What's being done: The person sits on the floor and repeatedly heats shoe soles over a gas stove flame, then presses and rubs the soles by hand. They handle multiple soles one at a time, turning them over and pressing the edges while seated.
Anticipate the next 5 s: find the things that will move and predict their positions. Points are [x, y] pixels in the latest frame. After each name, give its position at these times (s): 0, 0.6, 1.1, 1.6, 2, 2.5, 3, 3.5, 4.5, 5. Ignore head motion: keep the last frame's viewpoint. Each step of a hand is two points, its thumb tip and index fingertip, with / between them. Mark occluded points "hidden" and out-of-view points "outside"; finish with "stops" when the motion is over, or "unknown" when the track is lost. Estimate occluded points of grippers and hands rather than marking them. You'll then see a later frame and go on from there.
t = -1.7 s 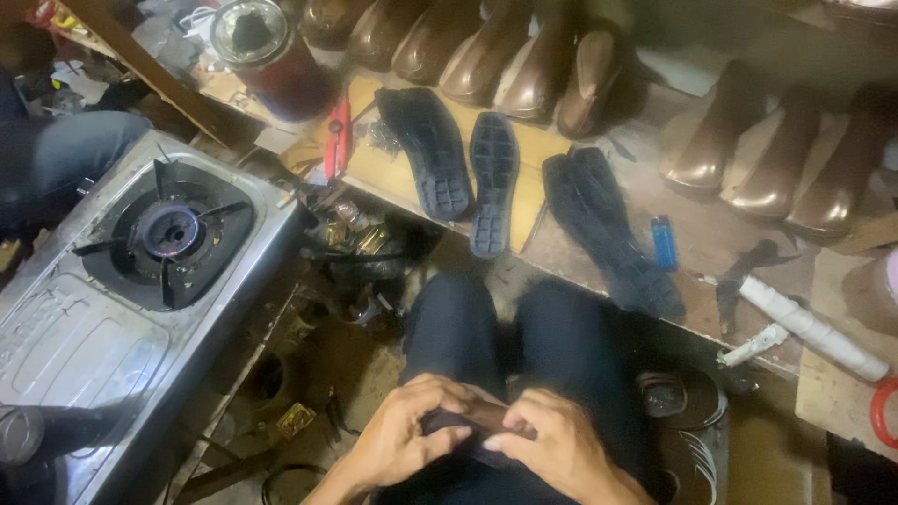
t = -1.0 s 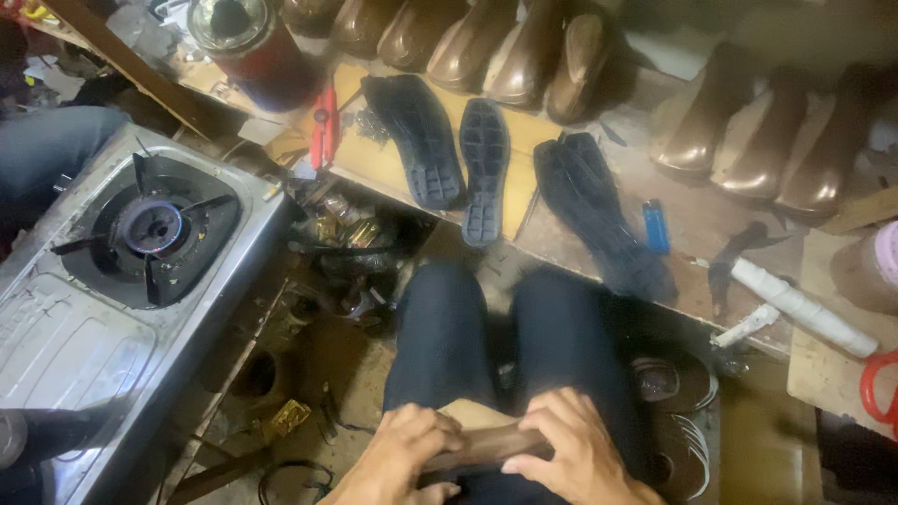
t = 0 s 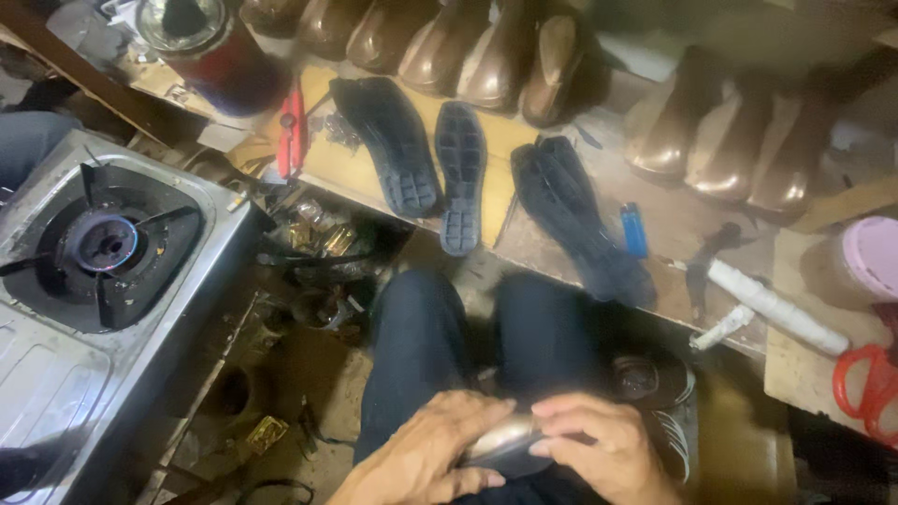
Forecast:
bronze shoe on a last with black sole: [505, 442] [498, 452] [502, 399] [498, 391] [504, 379] [446, 368] [484, 371] [485, 369] [489, 428] [496, 434]
hammer with white wrapped handle: [758, 297] [758, 297] [758, 297] [758, 297] [758, 297] [758, 297] [758, 297] [758, 297] [746, 299] [637, 466]
left hand: [492, 489]/[507, 407] [493, 492]/[514, 416] [492, 454]/[488, 345] [486, 365]/[436, 272] [428, 343]/[424, 279] [400, 371]/[400, 348] [481, 395]/[485, 359] [484, 403]/[487, 373] [468, 314]/[490, 318] [487, 318]/[510, 331]
right hand: [544, 452]/[549, 425] [519, 467]/[525, 434] [553, 410]/[529, 375] [493, 425]/[489, 374] [533, 387]/[534, 341] [493, 387]/[496, 341] [498, 396]/[506, 384] [502, 402]/[507, 386] [704, 285]/[701, 253] [610, 443]/[610, 398]

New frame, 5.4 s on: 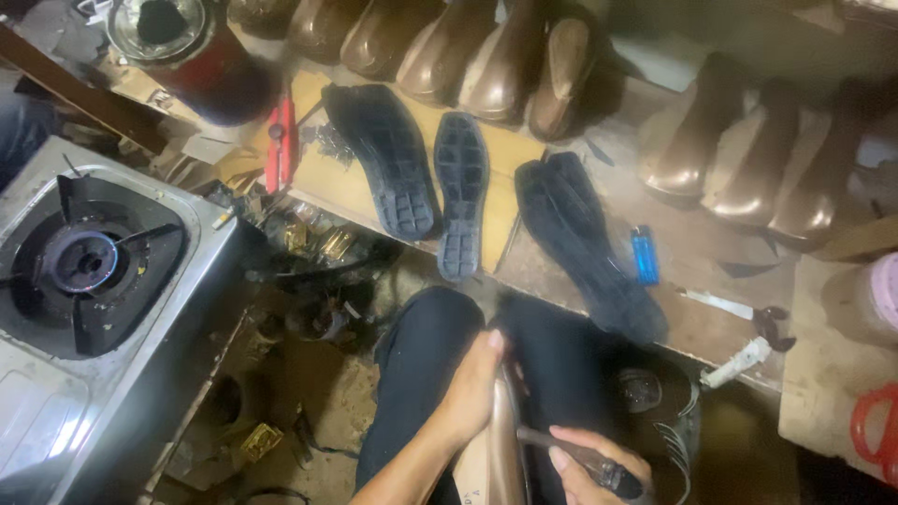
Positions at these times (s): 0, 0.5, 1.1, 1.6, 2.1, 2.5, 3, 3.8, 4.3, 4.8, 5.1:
bronze shoe on a last with black sole: [497, 449] [501, 436] [505, 422] [513, 411] [555, 498] outside [588, 501] [481, 398] [480, 408] [501, 428] [480, 438]
hammer with white wrapped handle: [600, 470] [595, 454] [593, 396] [615, 406] [674, 498] [687, 497] [661, 488] outside [591, 468] [615, 450] [600, 452]
left hand: [493, 334]/[511, 352] [497, 345]/[512, 362] [543, 401]/[514, 358] [555, 402]/[530, 340] [574, 495]/[571, 451] outside/[583, 452] outside/[601, 489] [457, 402]/[520, 426] [466, 423]/[510, 426] [476, 431]/[485, 373] [490, 355]/[493, 359]
right hand: [558, 460]/[556, 435] [568, 444]/[565, 432] [551, 382]/[546, 379] [586, 383]/[567, 367] [626, 477]/[614, 443] [641, 502]/[623, 472] [613, 456]/[603, 412] outside/[545, 491] [543, 449]/[541, 442] [574, 422]/[553, 409] [570, 434]/[554, 421]

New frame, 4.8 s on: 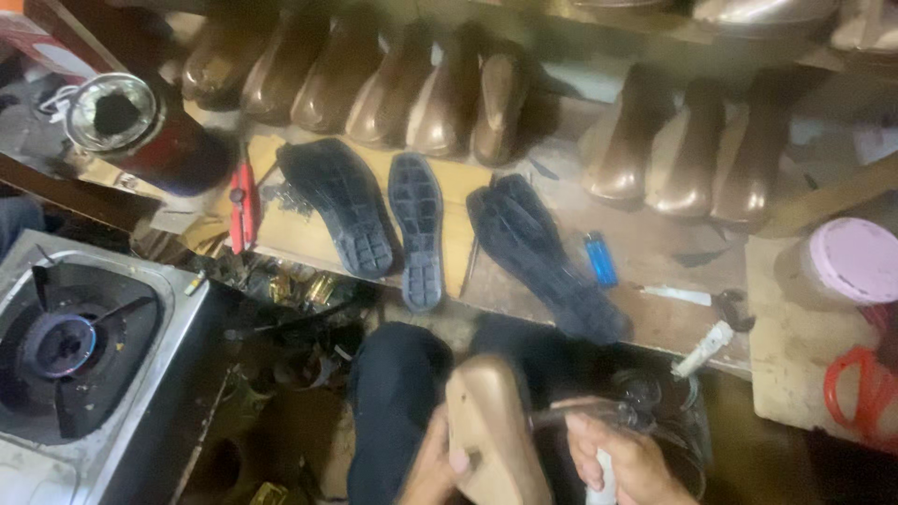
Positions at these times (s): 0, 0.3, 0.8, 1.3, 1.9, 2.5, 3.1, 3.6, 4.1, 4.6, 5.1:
bronze shoe on a last with black sole: [494, 435] [476, 449] [484, 443] [481, 420] outside outside [464, 442] [476, 435] [475, 445] [475, 448] [453, 404]
hammer with white wrapped handle: [603, 438] [589, 442] [592, 436] [591, 419] outside outside outside [612, 502] [583, 478] [581, 461] [551, 478]
left hand: [468, 440]/[473, 384] [475, 365]/[480, 369] [492, 378]/[487, 394] [481, 372]/[484, 389] [495, 482]/[479, 491] outside [442, 454]/[480, 439] [478, 462]/[480, 430] [478, 477]/[485, 441] [482, 491]/[479, 436] [420, 464]/[411, 379]
right hand: [565, 418]/[545, 409] [563, 431]/[548, 421] [555, 433]/[545, 420] [552, 422]/[541, 410] outside/[563, 497] outside/[536, 449] outside/[537, 480] outside/[552, 498] [547, 468]/[546, 459] [557, 428]/[555, 434] [547, 503]/[548, 445]

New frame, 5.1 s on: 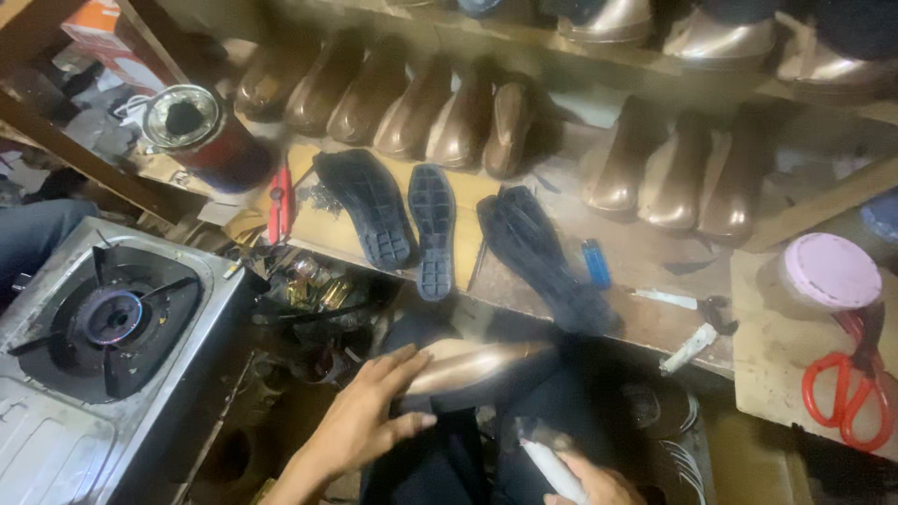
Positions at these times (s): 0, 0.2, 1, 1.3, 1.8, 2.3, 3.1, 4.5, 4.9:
bronze shoe on a last with black sole: [466, 373] [481, 364] [478, 360] [489, 358] [496, 356] [494, 357] [489, 347] [480, 364] [519, 378]
hammer with white wrapped handle: [553, 470] [652, 452] [542, 411] [552, 386] [598, 377] [686, 428] [531, 409] [683, 301] [684, 320]
left hand: [435, 423]/[430, 351] [431, 386]/[424, 350] [445, 382]/[432, 345] [477, 392]/[469, 331] [462, 361]/[466, 333] [459, 364]/[465, 329] [459, 354]/[465, 322] [487, 411]/[464, 320] [501, 407]/[507, 338]
right hand: [547, 491]/[550, 440] [615, 491]/[596, 425] [538, 430]/[538, 388] [563, 420]/[564, 371] [576, 415]/[578, 393] [611, 417]/[610, 395] [533, 431]/[540, 400] [684, 333]/[707, 297] [537, 408]/[546, 352]

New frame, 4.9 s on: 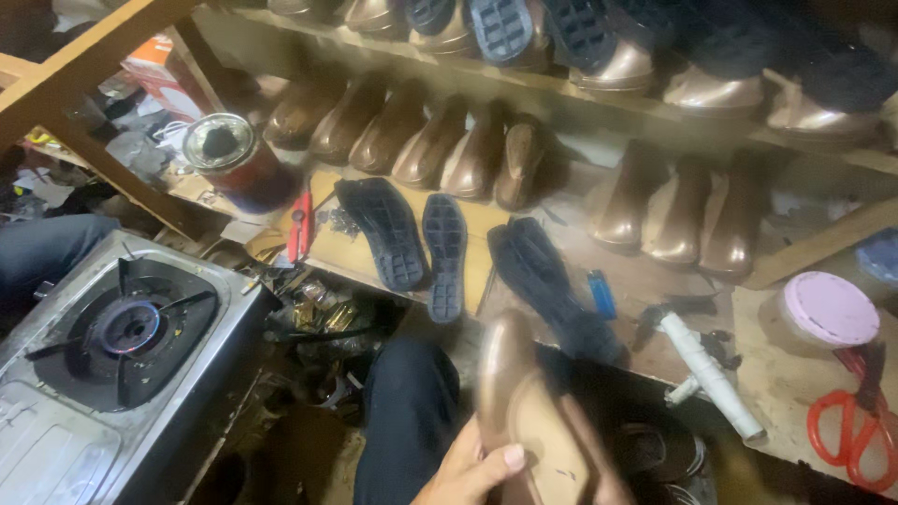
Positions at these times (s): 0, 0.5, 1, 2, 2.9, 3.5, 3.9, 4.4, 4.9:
bronze shoe on a last with black sole: [530, 418] [545, 449] [535, 457] [522, 418] [528, 463] outside outside [483, 454] [502, 478]
hammer with white wrapped handle: [699, 362] [699, 362] [699, 362] [699, 362] [699, 362] [699, 362] [699, 362] [699, 354] [662, 471]
left hand: [515, 448]/[519, 376] [508, 455]/[514, 393] [498, 459]/[495, 423] [448, 325]/[479, 327] [518, 499]/[523, 407] outside/[508, 472] outside [471, 406]/[494, 381] [518, 447]/[526, 446]
right hand: [548, 450]/[557, 392] [598, 476]/[594, 455] [588, 479]/[581, 461] [585, 439]/[557, 384] [551, 428]/[534, 406] outside/[532, 489] outside/[530, 501] [668, 349]/[684, 320] [655, 437]/[649, 393]

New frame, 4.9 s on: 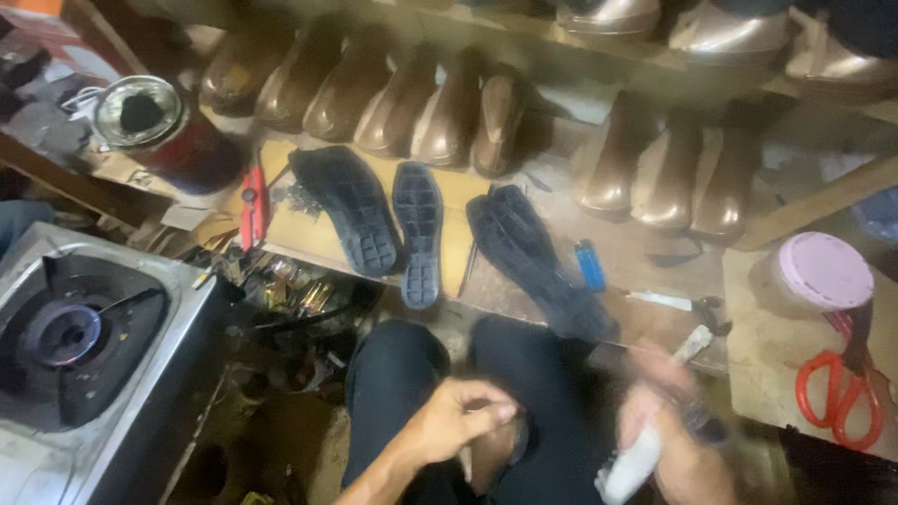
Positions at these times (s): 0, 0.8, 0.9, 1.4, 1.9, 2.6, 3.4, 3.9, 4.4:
bronze shoe on a last with black sole: [491, 449] [497, 459] [499, 462] [499, 464] [489, 456] [488, 443] [473, 387] [532, 447] [492, 410]
hammer with white wrapped handle: [652, 435] outside outside outside [599, 460] [601, 444] [701, 316] stops
left hand: [507, 417]/[514, 414] [512, 422]/[518, 425] [513, 426]/[519, 428] [514, 432]/[513, 437] [505, 408]/[505, 416] [500, 386]/[499, 404] [385, 312]/[422, 312] [549, 452]/[540, 402] [462, 408]/[470, 348]
right hand: [645, 399]/[637, 354] outside/[583, 489] outside/[589, 494] outside/[579, 503] [563, 472]/[556, 460] [557, 451]/[552, 436] [589, 395]/[585, 354] [533, 441]/[521, 419] [513, 420]/[507, 372]

